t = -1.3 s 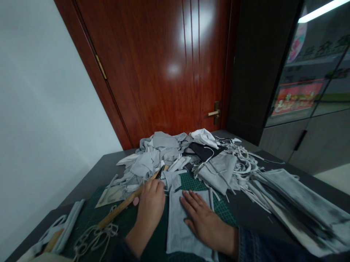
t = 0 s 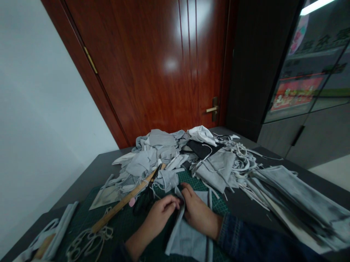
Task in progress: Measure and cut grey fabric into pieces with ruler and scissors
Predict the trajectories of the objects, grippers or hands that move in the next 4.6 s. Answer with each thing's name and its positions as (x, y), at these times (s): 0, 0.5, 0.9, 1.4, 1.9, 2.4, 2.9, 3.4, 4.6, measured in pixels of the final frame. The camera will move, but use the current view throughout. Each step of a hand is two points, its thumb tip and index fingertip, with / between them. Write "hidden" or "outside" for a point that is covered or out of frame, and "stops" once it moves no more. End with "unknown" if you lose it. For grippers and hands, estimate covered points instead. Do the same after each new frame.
grey fabric piece: (190, 226) (188, 224) (188, 224) (186, 225) (186, 226) (187, 227) (192, 231) (193, 235) (193, 237)
wooden ruler: (129, 197) (129, 197) (129, 197) (129, 197) (129, 197) (130, 197) (118, 176) (138, 177) hidden
left hand: (175, 204)/(178, 208) (167, 198)/(173, 194) (163, 200)/(166, 186) (167, 213)/(174, 198) (157, 204)/(166, 196) (124, 202)/(126, 201) (104, 189)/(108, 181) (128, 187)/(131, 179) unknown
right hand: (190, 210)/(178, 193) (182, 210)/(172, 203) (183, 217)/(171, 201) (184, 234)/(178, 208) (178, 210)/(167, 198) (171, 217)/(166, 197) (175, 228)/(171, 203) (176, 232)/(175, 201) (195, 206)/(187, 195)

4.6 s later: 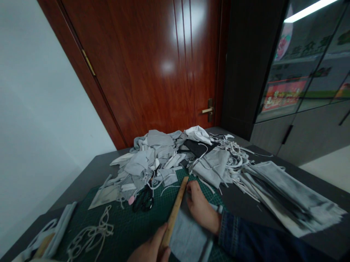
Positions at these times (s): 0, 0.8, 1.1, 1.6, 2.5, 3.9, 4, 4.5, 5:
grey fabric piece: (190, 230) (192, 232) (193, 228) (191, 230) (187, 230) (183, 227) (183, 227) (182, 223) (182, 227)
wooden ruler: hidden (178, 224) (178, 220) (175, 222) (168, 223) (162, 212) stops
right hand: (192, 201)/(184, 191) (197, 201)/(191, 191) (191, 204)/(186, 202) (185, 210)/(178, 199) (180, 210)/(177, 202) (183, 211)/(176, 197) stops

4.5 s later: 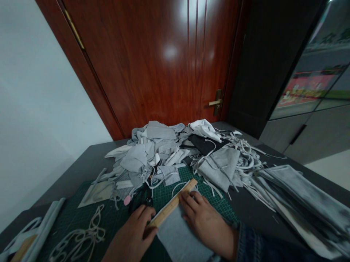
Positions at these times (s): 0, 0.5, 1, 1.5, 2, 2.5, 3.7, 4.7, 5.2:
pink tailor's chalk: (127, 200) (127, 200) (127, 200) (127, 200) (128, 192) (188, 178) (186, 180) (176, 191) (165, 203)
left hand: (149, 228)/(156, 219) (149, 227)/(154, 223) (123, 193)/(126, 193) (109, 198)/(113, 197) (129, 195)/(127, 196) (188, 178)/(189, 178) (184, 181)/(185, 183) (174, 192)/(174, 196) (164, 204)/(162, 209)

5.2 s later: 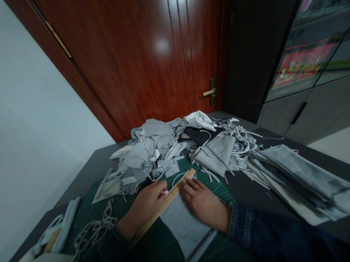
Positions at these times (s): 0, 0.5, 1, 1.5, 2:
pink tailor's chalk: (166, 192) (157, 203) (155, 206) (133, 208) hidden
left hand: (165, 193)/(163, 198) (157, 203)/(155, 208) (154, 206)/(153, 210) (137, 197)/(139, 197) (146, 194)/(145, 193)

